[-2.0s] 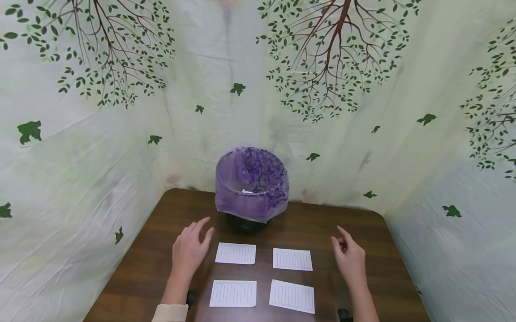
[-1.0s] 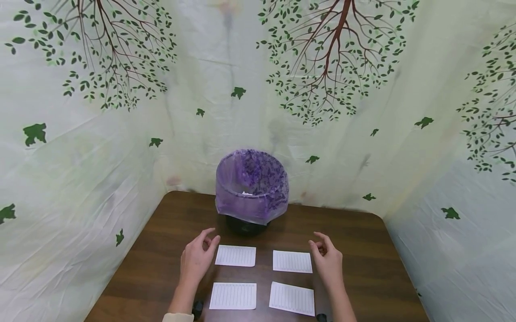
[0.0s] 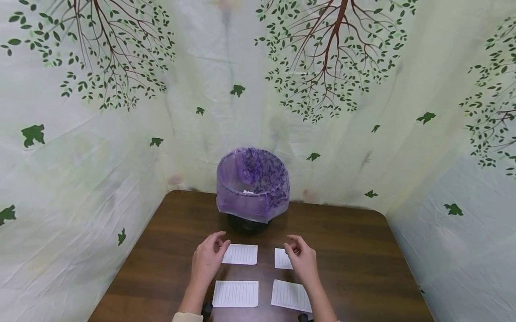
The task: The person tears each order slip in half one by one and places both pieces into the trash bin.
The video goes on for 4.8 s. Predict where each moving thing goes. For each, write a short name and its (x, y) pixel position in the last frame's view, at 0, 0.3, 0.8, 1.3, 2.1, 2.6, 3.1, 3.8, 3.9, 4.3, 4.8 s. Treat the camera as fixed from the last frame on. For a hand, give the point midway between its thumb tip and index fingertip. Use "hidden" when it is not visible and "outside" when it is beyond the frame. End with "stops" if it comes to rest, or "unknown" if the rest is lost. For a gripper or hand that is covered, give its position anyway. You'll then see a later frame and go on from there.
left hand: (221, 237) (222, 240) (224, 241) (225, 240) (229, 243) (230, 245) (231, 246) stops
right hand: (278, 240) (271, 242) (261, 243) (253, 243) (244, 246) (240, 246) stops

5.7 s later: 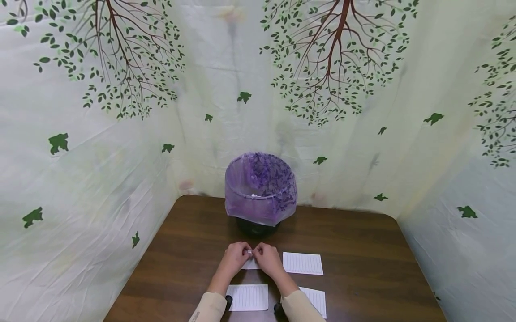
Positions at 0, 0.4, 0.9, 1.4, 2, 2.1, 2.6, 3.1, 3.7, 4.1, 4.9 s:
white lined order slip: (251, 259) (255, 257) (266, 250) (273, 250) (274, 248) (274, 247) (275, 245) (277, 236) stops
left hand: (243, 252) (249, 248) (260, 242) (267, 241) (268, 239) (268, 238) (268, 237) (265, 235) (262, 232) (262, 233) (257, 234)
right hand: (247, 252) (253, 247) (263, 241) (271, 240) (272, 238) (272, 237) (273, 235) (276, 235) (278, 235) (281, 236) (282, 237)

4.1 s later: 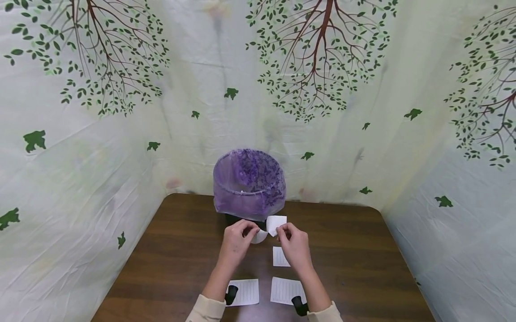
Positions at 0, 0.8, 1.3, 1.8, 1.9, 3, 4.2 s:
white lined order slip: (267, 231) (265, 232) (264, 232) (251, 238) (250, 238) (252, 217) (246, 182)
left hand: (251, 229) (246, 230) (243, 229) (240, 229) (240, 229) (241, 210) (235, 176)
right hand: (270, 231) (271, 232) (272, 232) (275, 232) (275, 232) (272, 210) (252, 180)

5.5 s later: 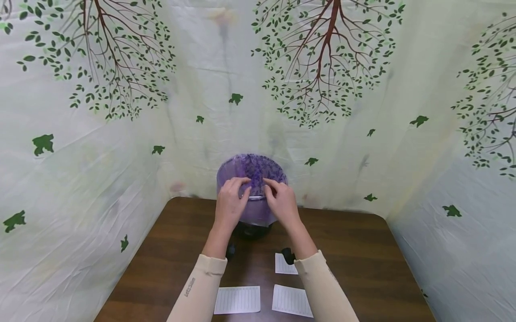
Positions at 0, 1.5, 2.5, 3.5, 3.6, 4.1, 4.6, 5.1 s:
white lined order slip: (285, 265) (285, 265) (285, 265) (285, 265) (285, 265) (285, 265) (296, 260) (295, 259)
left hand: (243, 184) (267, 218) (275, 233) (279, 246) (280, 249) (281, 253) stops
right hand: (257, 183) (287, 217) (291, 231) (292, 249) (293, 250) (293, 254) (291, 255) (289, 255)

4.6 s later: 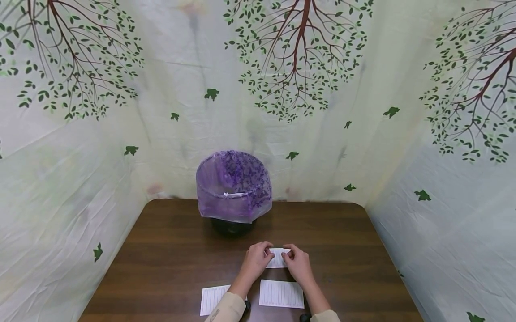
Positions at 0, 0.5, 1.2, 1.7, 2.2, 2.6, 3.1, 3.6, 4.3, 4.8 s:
white lined order slip: (277, 258) (278, 257) (280, 257) (279, 256) (279, 257) (280, 257) (280, 259) (280, 260) (277, 255) (273, 241)
right hand: (275, 251) (273, 251) (274, 248) (274, 250) (274, 252) (274, 250) (275, 251) (274, 253) (272, 249) (267, 241)

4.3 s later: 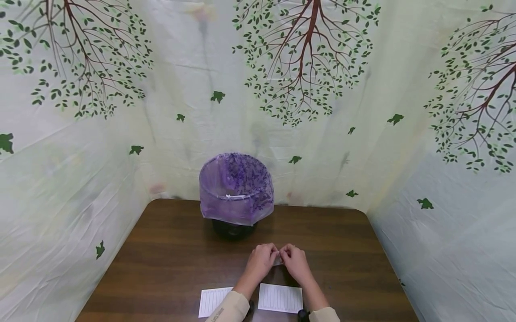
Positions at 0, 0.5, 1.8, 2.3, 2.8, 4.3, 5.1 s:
white lined order slip: (278, 259) (274, 244) (266, 238) (267, 241) (265, 244) (263, 235) (249, 236)
left hand: (270, 253) (267, 244) (258, 241) (258, 239) (256, 237) (243, 232) (235, 230)
right hand: (273, 252) (269, 243) (261, 239) (263, 237) (264, 238) (267, 239) (272, 238)

